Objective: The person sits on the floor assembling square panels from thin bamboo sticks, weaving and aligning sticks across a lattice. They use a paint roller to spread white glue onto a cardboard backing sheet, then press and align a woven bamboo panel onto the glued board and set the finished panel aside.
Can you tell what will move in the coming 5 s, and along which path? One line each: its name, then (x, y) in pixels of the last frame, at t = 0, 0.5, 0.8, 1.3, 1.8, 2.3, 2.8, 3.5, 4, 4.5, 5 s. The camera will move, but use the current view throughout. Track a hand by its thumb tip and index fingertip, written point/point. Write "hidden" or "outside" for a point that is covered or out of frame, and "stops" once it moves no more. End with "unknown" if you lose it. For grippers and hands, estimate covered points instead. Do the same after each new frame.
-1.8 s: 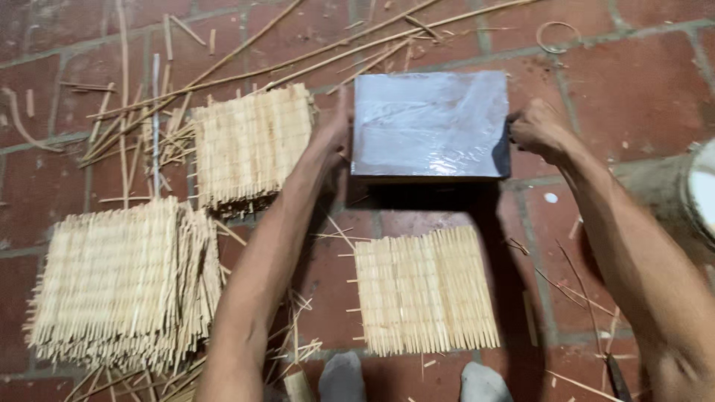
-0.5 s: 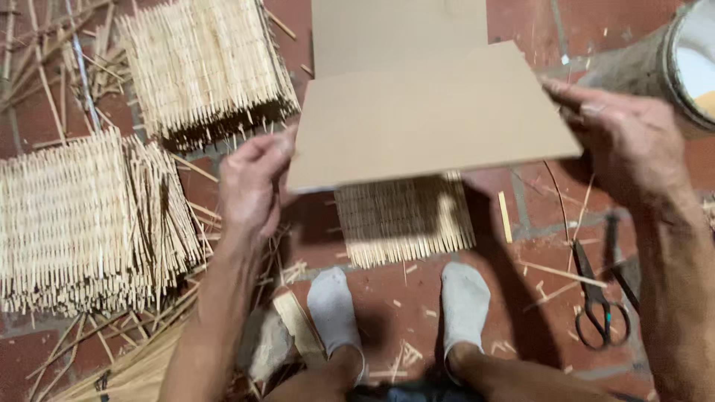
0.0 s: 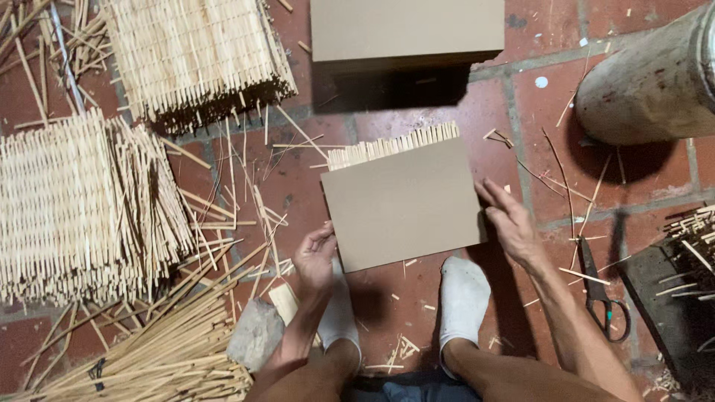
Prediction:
glue-coated cardboard sheet: (404, 204) (402, 199) (402, 199) (407, 191) (414, 186) (414, 187) (412, 187) (409, 191) (403, 193) (400, 194) (416, 193)
left hand: (333, 235)/(331, 228) (335, 227)/(336, 222) (334, 227)/(337, 222) (339, 218)/(342, 213) (342, 214)/(344, 208) (341, 214)/(342, 203) (338, 214)/(339, 201) (350, 224)/(344, 208) (355, 232)/(348, 216) stops
right hand: (491, 210)/(489, 177) (486, 209)/(480, 178) (489, 211)/(478, 178) (491, 200)/(477, 170) (498, 198)/(486, 166) (498, 196)/(486, 165) (498, 197)/(485, 166) (495, 202)/(481, 171) (500, 192)/(495, 180) (470, 197)/(474, 194) (466, 201)/(463, 191)

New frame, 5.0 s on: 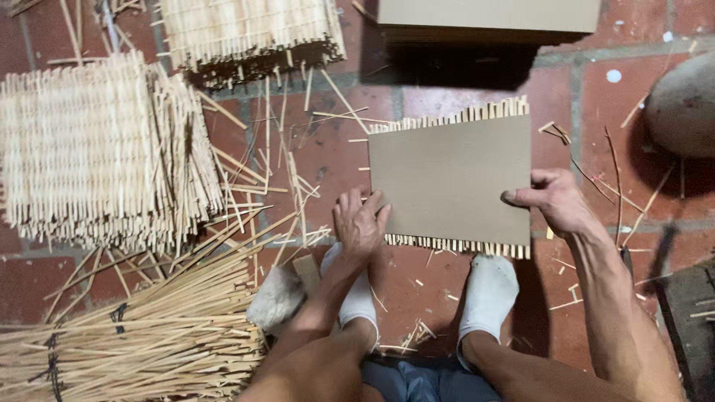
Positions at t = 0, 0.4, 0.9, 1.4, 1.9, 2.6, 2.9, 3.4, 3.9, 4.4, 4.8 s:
woven bamboo panel: (451, 179) (422, 266) (429, 234) (424, 189) (428, 184) (334, 84) (325, 96) (346, 118) outside outside outside
left hand: (387, 211)/(378, 192) (346, 213)/(365, 201) (316, 217)/(328, 202) (311, 219)/(315, 199) (303, 218)/(302, 206) (195, 158)/(193, 135) (201, 155)/(207, 136) (256, 166)/(260, 152) (153, 49)/(148, 40) outside outside
right hand: (507, 197)/(504, 186) (520, 276)/(506, 267) (520, 251)/(515, 248) (573, 225)/(567, 197) (559, 209)/(560, 195) (525, 77)/(521, 59) (490, 72)/(487, 58) (475, 113)/(468, 101) outside outside outside

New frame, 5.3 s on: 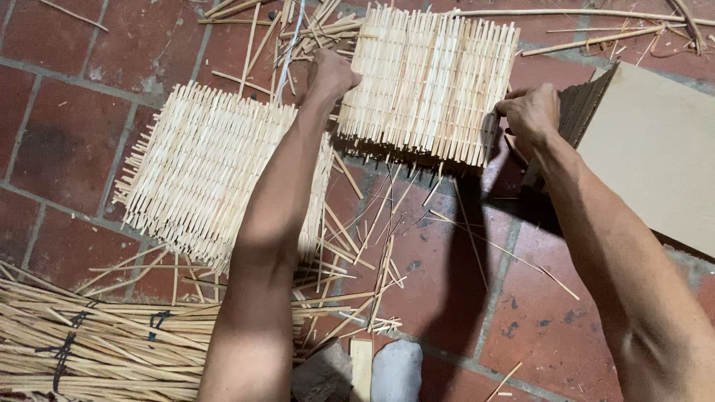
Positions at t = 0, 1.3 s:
left hand: (357, 80)/(351, 76) (375, 82)/(363, 75)
right hand: (500, 107)/(503, 103) (511, 92)/(491, 79)

